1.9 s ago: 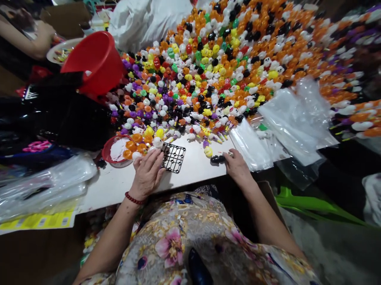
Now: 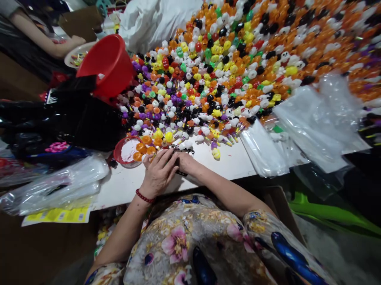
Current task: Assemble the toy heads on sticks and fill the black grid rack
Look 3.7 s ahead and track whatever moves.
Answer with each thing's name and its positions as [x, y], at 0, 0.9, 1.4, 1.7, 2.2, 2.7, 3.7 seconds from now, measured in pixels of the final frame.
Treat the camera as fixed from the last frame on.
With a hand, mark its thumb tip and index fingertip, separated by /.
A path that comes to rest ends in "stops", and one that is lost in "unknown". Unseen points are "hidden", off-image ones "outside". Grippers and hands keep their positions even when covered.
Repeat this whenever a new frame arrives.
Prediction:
black grid rack: [180, 156] [182, 158] [176, 159] [174, 155] [171, 151] stops
white ghost-head toy stick: hidden hidden [190, 140] [190, 140] [183, 142] [174, 154] [171, 150]
left hand: [175, 167]/[179, 153] [167, 165]/[167, 151] [155, 166]/[158, 152] [153, 163]/[155, 150] [152, 155]/[155, 142] [155, 155]/[161, 142] [160, 155]/[164, 142]
right hand: [170, 163]/[166, 162] [170, 164]/[167, 163] [179, 150]/[177, 150] [181, 151]/[182, 153] [176, 152]/[180, 151] [170, 155]/[166, 153] [170, 154]/[167, 154]

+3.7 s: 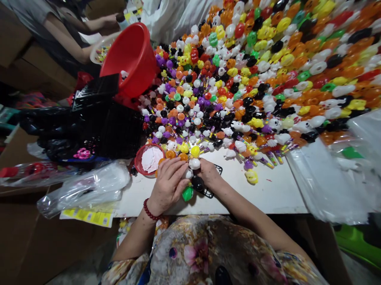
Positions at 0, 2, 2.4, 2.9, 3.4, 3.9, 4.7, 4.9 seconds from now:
black grid rack: [204, 180] [202, 181] [201, 181] [202, 182] [202, 183] [206, 185] [206, 185] [210, 185]
yellow-headed toy stick with purple bead: [252, 176] [252, 176] [252, 176] [252, 176] [252, 176] [241, 178] [223, 182] [226, 185]
left hand: [186, 178]/[191, 163] [187, 163]/[184, 170] [185, 161]/[181, 168] [100, 154]/[100, 161] [144, 203]/[139, 213] [189, 215]/[192, 207] [199, 210]/[207, 205] [204, 198]/[210, 187]

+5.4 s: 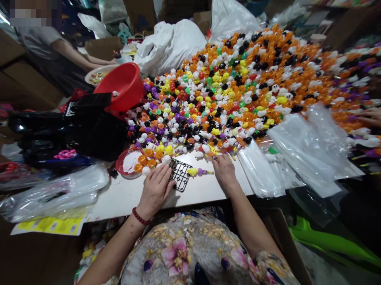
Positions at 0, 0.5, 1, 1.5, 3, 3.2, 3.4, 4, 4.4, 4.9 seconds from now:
yellow-headed toy stick with purple bead: [193, 172] [193, 172] [193, 172] [193, 172] [193, 171] [187, 171] [184, 166] [176, 158] [175, 164] hidden
white-headed toy stick with orange bead: hidden [205, 149] [201, 152] [196, 162] stops
left hand: [172, 181]/[175, 168] [173, 179]/[176, 165] [174, 179]/[177, 165] [171, 178]/[175, 162] [174, 177]/[174, 162] [173, 178]/[174, 160] [173, 177]/[174, 160] [173, 178]/[174, 159] [175, 176]/[177, 159] [176, 174]/[178, 160]
right hand: [214, 160]/[212, 159] [211, 163]/[209, 163] [210, 165]/[206, 164] [222, 158]/[219, 156] [207, 172]/[204, 174] [202, 174]/[199, 174] [194, 173]/[191, 170] [174, 167]/[172, 165] [174, 169]/[169, 167] [190, 160]/[190, 155]

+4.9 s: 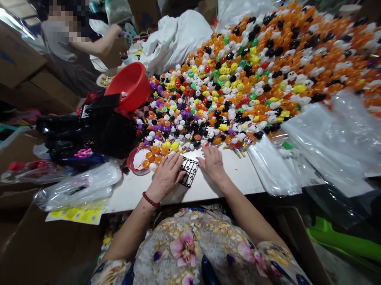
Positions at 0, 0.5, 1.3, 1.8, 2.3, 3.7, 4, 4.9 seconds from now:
black grid rack: [188, 171] [187, 170] [187, 172] [186, 170] [185, 171] [184, 176] [188, 176] [183, 165]
white-headed toy stick with orange bead: [201, 159] [201, 159] [201, 161] [202, 162] [192, 147] hidden [188, 157] hidden
white-headed toy stick with red bead: hidden hidden [204, 152] [204, 152] [204, 152] [204, 152] [201, 157] [192, 172]
left hand: [183, 172]/[185, 157] [181, 169]/[185, 156] [184, 169]/[185, 156] [183, 168]/[184, 155] [183, 169]/[184, 155] [189, 164]/[189, 152] [190, 178]/[192, 162] [181, 181]/[184, 174]
right hand: [197, 158]/[197, 152] [203, 147]/[199, 146] [179, 153]/[176, 156] [215, 168]/[215, 170] [186, 159]/[186, 157] [181, 159]/[178, 158] [191, 156]/[187, 153] [196, 174]/[195, 172]

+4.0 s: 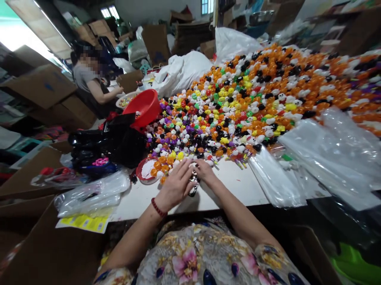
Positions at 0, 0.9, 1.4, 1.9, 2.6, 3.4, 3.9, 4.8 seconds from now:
black grid rack: [192, 181] [188, 173] [188, 171] [191, 168] [191, 171] [189, 171] [189, 172] [192, 170]
white-headed toy stick with red bead: [205, 165] [196, 179] [194, 174] [188, 175] stops
white-headed toy stick: hidden [209, 158] [209, 158] [209, 158] [209, 158] [192, 163] stops
left hand: [194, 183]/[196, 168] [186, 190]/[189, 182] [185, 189]/[186, 179] [185, 188]/[187, 178] [184, 188]/[186, 180] [189, 179]/[188, 178] stops
right hand: [195, 165]/[191, 162] [199, 181]/[199, 180] [188, 180]/[190, 179] [190, 180]/[187, 179] [219, 159]/[216, 157] [191, 170]/[189, 170] [191, 173]/[188, 173] [201, 159]/[198, 154]

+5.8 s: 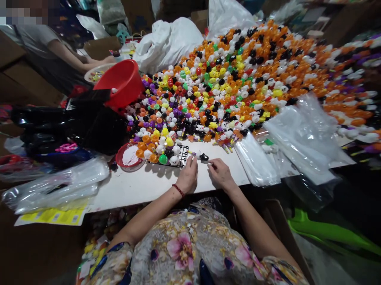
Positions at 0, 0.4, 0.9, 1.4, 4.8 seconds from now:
black-headed toy stick with white bead: [204, 158] [207, 157] [201, 157] [188, 144] [178, 145]
left hand: [195, 168]/[197, 157] [198, 160]/[201, 158] [201, 167]/[200, 163] [180, 153]/[181, 143] [186, 180]/[190, 175]
right hand: [209, 165]/[206, 163] [212, 168]/[209, 167] [196, 171]/[195, 166] [180, 151]/[180, 149] [214, 146]/[214, 147]

